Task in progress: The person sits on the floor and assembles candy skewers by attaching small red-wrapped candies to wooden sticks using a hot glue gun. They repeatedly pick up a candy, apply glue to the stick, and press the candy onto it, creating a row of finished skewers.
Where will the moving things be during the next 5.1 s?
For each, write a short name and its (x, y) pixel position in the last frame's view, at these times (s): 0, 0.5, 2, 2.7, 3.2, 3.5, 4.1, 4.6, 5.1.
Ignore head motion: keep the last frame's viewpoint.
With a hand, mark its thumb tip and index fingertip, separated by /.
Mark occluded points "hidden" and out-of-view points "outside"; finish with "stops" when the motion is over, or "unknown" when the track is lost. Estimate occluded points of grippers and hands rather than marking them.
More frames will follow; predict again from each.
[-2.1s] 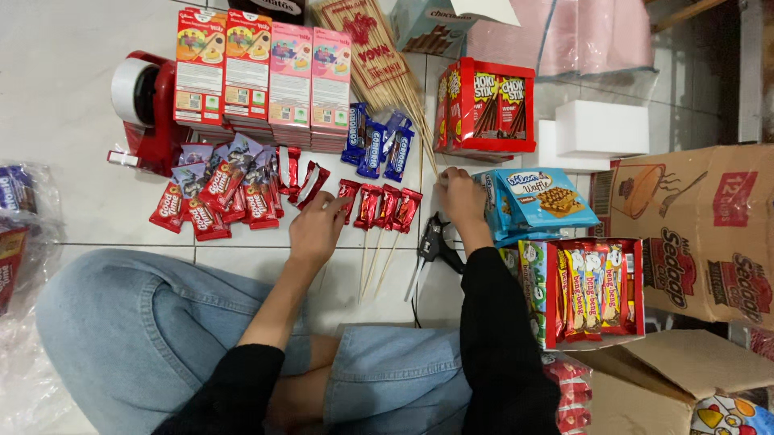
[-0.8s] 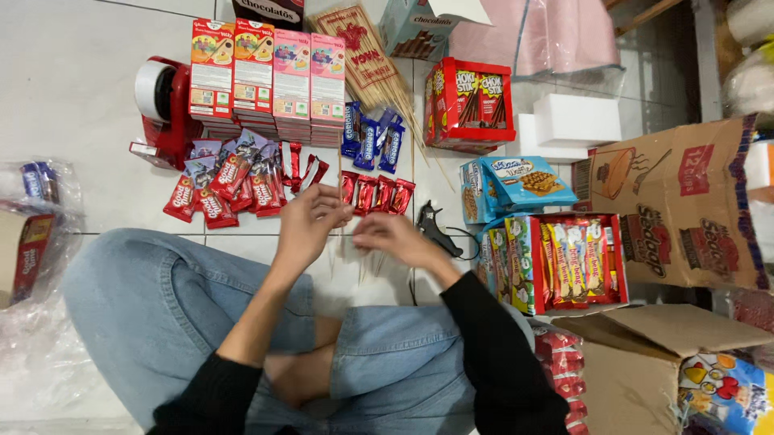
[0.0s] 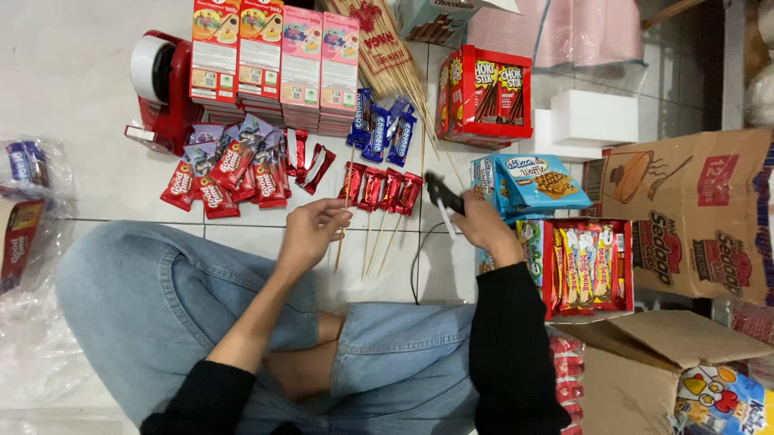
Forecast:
black hot glue gun: (443, 197) (417, 171) (405, 182) (424, 194) (429, 213) stops
wooden skewer: (345, 211) (356, 216) (354, 217) (353, 216) (344, 215) (343, 210) (324, 204) (323, 210) (325, 210)
left hand: (349, 216)/(346, 204) (353, 225)/(357, 216) (352, 222)/(357, 212) (350, 222)/(356, 211) (341, 216)/(347, 211) (338, 217)/(344, 210) (311, 179)/(313, 162) (320, 186)/(320, 166) (319, 187)/(319, 166)
right hand: (451, 218)/(460, 209) (417, 200)/(427, 212) (408, 206)/(420, 214) (445, 220)/(432, 194) (401, 229)/(409, 219) (324, 239)/(326, 246) stops

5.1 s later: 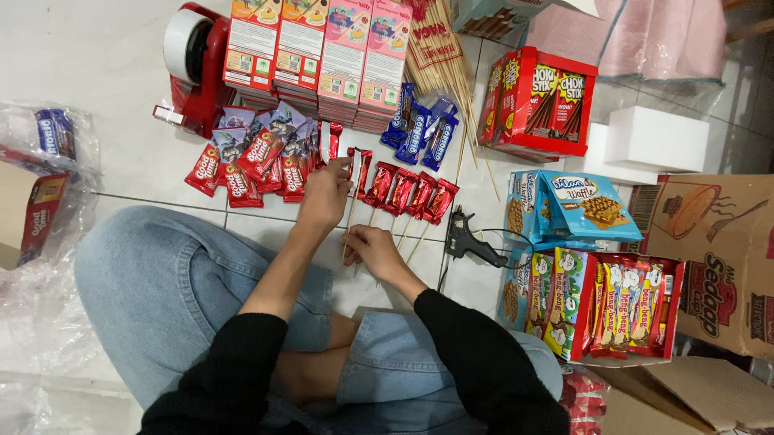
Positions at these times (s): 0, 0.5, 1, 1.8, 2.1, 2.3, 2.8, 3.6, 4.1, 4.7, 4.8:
wooden skewer: (352, 211) (352, 213) (354, 212) (351, 194) hidden hidden hidden hidden hidden hidden hidden
left hand: (348, 184)/(350, 162) (350, 184)/(353, 161) (355, 186)/(356, 156) (353, 206)/(360, 162) (336, 194)/(357, 159) (336, 191)/(359, 162) (353, 199)/(355, 157) (336, 196)/(348, 192) (344, 190)/(348, 194) stops
right hand: (343, 237)/(344, 249) (346, 238)/(346, 252) (349, 237)/(348, 255) (362, 230)/(361, 237) (387, 184)/(382, 155) (380, 180)/(367, 151) (371, 177)/(364, 151) (371, 179)/(364, 153) (371, 176)/(363, 157) (375, 170)/(359, 166) (375, 169)/(358, 167)

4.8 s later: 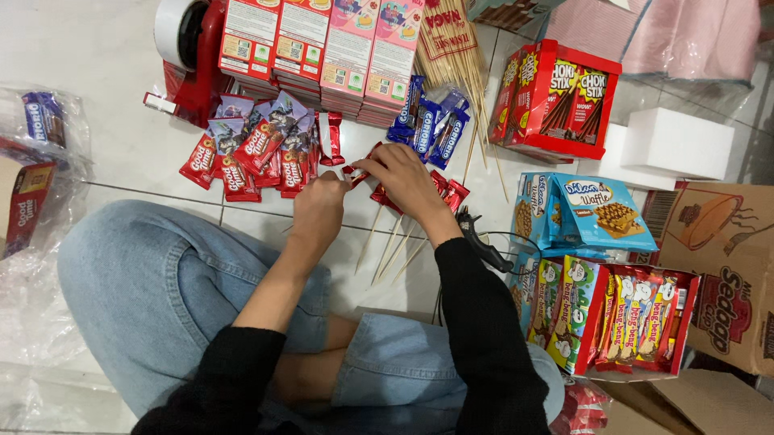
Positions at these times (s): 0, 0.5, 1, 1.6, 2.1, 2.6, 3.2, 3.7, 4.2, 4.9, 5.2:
small red-wrapped candy: (358, 172) (360, 169) (364, 166) (369, 160) (367, 155) (367, 156) (368, 156) (367, 158) (367, 159) (373, 170) (376, 169)
left hand: (344, 187)/(344, 192) (338, 191)/(349, 189) (331, 191)/(357, 172) (352, 191)/(359, 179) (354, 194)/(363, 170) (355, 191)/(364, 173) (380, 212)/(375, 171) (379, 210)/(375, 172) (375, 217)/(374, 178) (371, 198)/(370, 168) (371, 196)/(374, 170)
right hand: (379, 167)/(361, 164) (371, 163)/(366, 168) (373, 181)/(366, 179) (377, 188)/(364, 173) (377, 184)/(368, 173) (389, 172)/(375, 154) (394, 166)/(373, 144) (388, 172)/(369, 147) (385, 182)/(372, 149) (509, 182)/(509, 171) (502, 173)/(509, 173)

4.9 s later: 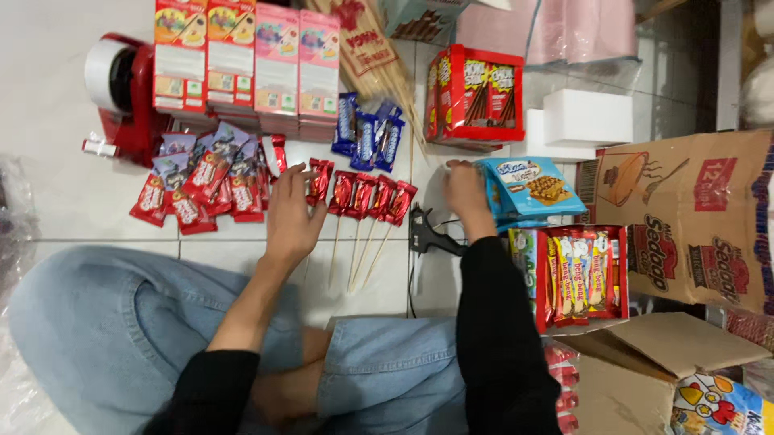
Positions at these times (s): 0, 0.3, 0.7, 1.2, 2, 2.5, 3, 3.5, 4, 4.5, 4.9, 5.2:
black hot glue gun: (427, 236) (427, 236) (427, 236) (427, 236) (422, 227) (435, 191) (420, 187) (416, 188) (419, 188) (406, 199) stops
wooden skewer: hidden hidden (431, 160) (427, 163) (321, 233) (348, 231) stops
left hand: (321, 206)/(314, 178) (320, 204)/(318, 179) (322, 202)/(321, 180) (321, 201)/(323, 177) (322, 246)/(322, 230) (344, 248)/(350, 239) (351, 248)/(357, 239) stops
right hand: (450, 174)/(449, 164) (444, 167)/(451, 167) (444, 169)/(452, 170) (431, 179)/(442, 174) (434, 253)/(442, 210) (426, 209)/(435, 193) (412, 214)/(422, 237) (407, 214)/(420, 238) (408, 212)/(421, 237) (405, 227)/(417, 247) stops

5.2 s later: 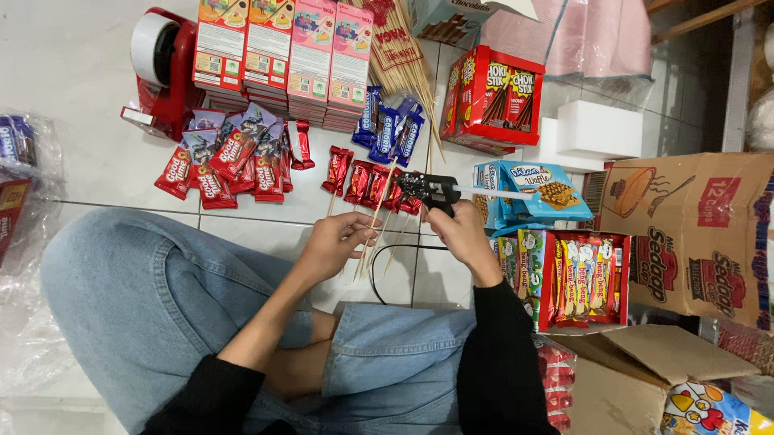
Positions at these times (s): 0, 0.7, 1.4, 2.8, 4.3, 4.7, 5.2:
black hot glue gun: (432, 191) (441, 215) stops
wooden skewer: (374, 220) (371, 216) (344, 216) (317, 198) (315, 206) (312, 204) hidden
small red-wrapped candy: (299, 144) (299, 144) (299, 144) (311, 147) (311, 154) stops
left hand: (370, 233)/(377, 223) (365, 231)/(373, 223) (351, 208)/(351, 199) (299, 170)/(293, 172) (315, 171)/(299, 154) (319, 181)/(301, 163) (318, 177)/(303, 158)
right hand: (429, 218)/(441, 240) (448, 233)/(459, 220) (341, 224)/(341, 236) (319, 214)/(318, 218) (313, 223)/(316, 238) (313, 229)/(311, 233) (331, 150)/(320, 139)

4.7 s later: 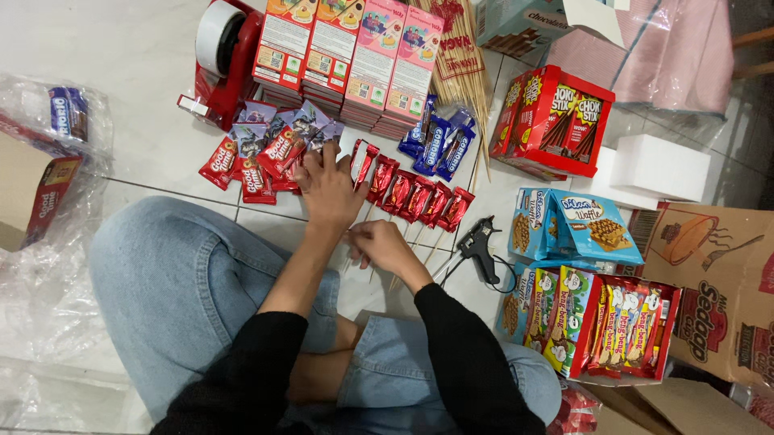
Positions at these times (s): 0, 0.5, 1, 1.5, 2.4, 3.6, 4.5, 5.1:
wooden skewer: (352, 211) hidden hidden hidden hidden (363, 224) (362, 234) (355, 274)
small red-wrapped candy: (362, 163) (360, 162) (360, 166) (361, 169) (362, 167) (366, 164) (367, 164) (374, 192)
left hand: (362, 188)/(346, 167) (360, 184)/(348, 162) (357, 180)/(349, 165) (354, 182)/(348, 176) (351, 183)/(350, 179) (359, 180)/(360, 169) (366, 180)/(371, 152) (382, 209)/(348, 193)
right hand: (350, 239)/(347, 241) (381, 161)/(371, 148) (360, 156)/(356, 152) (361, 158)/(361, 155) (372, 161)/(372, 163) (379, 188)/(370, 163) (383, 192)/(375, 158) (385, 247)/(406, 233)

